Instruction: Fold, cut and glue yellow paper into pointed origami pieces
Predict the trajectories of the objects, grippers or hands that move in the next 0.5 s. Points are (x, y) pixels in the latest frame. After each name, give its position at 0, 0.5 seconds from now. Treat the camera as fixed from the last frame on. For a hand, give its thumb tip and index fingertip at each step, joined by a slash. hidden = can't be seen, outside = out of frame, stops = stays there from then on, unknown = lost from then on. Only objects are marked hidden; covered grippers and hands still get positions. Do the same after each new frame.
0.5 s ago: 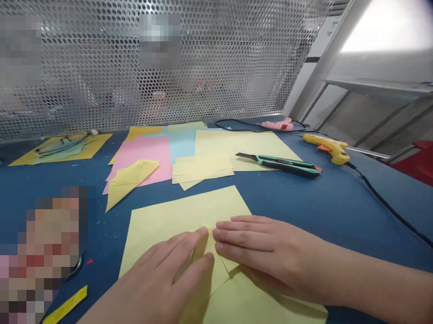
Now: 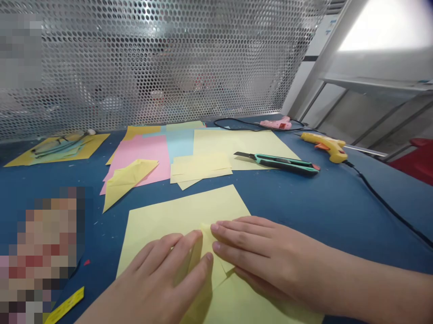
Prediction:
left hand: (173, 297)/(207, 258) outside/(214, 258)

